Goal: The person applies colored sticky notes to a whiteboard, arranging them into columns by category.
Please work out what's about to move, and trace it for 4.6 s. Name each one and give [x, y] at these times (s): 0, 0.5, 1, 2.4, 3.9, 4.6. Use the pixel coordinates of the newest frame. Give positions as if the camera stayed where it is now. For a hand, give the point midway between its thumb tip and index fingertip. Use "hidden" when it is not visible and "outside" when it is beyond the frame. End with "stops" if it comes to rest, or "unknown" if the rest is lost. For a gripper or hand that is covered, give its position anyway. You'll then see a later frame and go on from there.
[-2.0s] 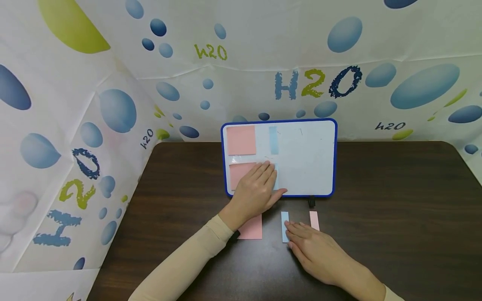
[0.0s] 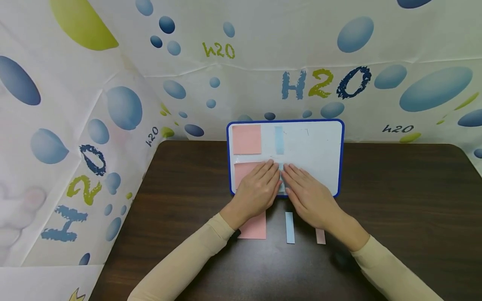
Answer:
left hand: [275, 176] [274, 177] [274, 180] [274, 189] [275, 195] [276, 195]
right hand: [278, 182] [276, 182] [277, 185] [279, 195] [280, 201] [280, 201]

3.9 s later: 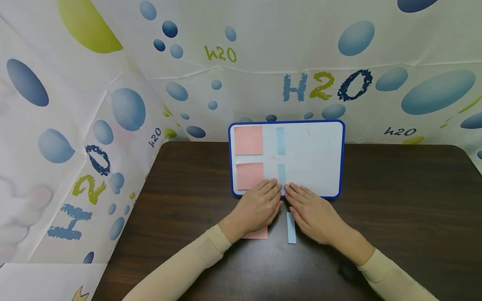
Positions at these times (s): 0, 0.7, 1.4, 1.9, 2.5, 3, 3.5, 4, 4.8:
left hand: [276, 196] [276, 197] [280, 199] [284, 205] [290, 210] [298, 218] [311, 228] [315, 230] [317, 231]
right hand: [281, 203] [281, 203] [290, 205] [297, 210] [309, 217] [314, 221] [318, 227] [318, 232] [316, 234]

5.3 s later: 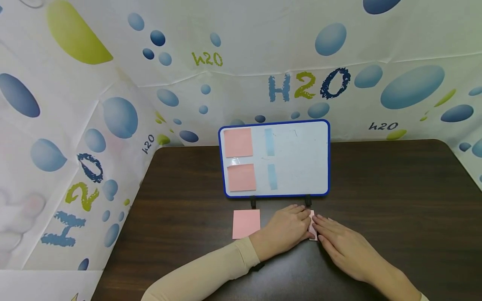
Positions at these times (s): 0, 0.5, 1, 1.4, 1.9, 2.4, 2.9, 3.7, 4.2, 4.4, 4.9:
right hand: [308, 229] [314, 219] [321, 198] [318, 200] [318, 201] unknown

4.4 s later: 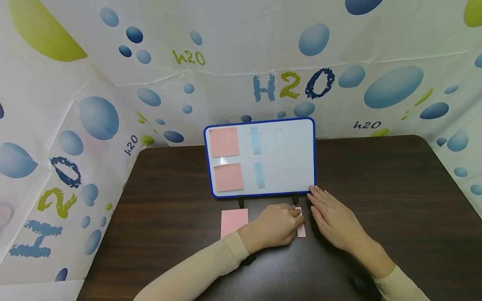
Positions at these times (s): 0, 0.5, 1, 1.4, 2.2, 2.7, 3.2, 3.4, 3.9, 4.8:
left hand: [294, 222] [295, 222] [293, 218] [291, 221] [293, 224] [293, 224] [293, 220] [295, 219] [293, 216] [294, 212]
right hand: [304, 202] [302, 218] [296, 237] stops

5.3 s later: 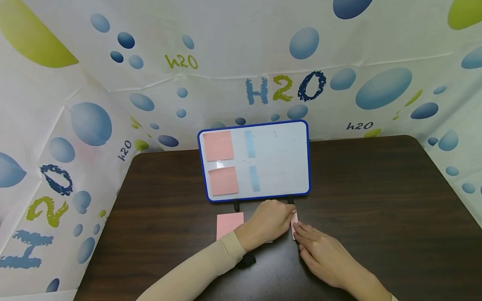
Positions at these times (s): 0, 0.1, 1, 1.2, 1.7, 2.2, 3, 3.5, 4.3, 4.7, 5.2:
narrow pink sticky note: [294, 221] [294, 220] [290, 193] [285, 184] [277, 165] [275, 153] [274, 143] stops
left hand: [289, 212] [289, 212] [284, 189] [281, 181] [273, 159] [269, 147] [267, 138] [268, 140] [270, 143] [270, 144] [270, 148]
right hand: [290, 240] [290, 240] [290, 240] [290, 240] [290, 241] [290, 240] [290, 240] [290, 240] [288, 234] [289, 224] [283, 189]

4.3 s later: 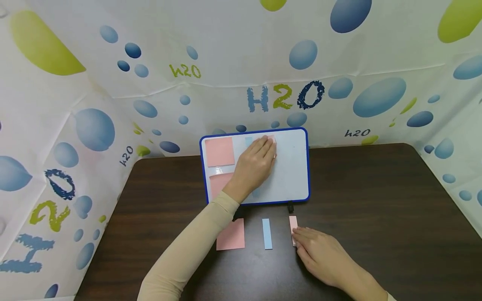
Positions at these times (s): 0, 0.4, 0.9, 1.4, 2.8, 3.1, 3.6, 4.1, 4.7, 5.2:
left hand: [270, 148] [270, 150] [270, 154] [268, 151] [266, 150] [267, 152] [267, 157] [267, 161] [267, 167] [266, 171]
right hand: [288, 239] [289, 229] [284, 194] [274, 173] [268, 157] [269, 160] [269, 165] [270, 169] [270, 174] [271, 177]

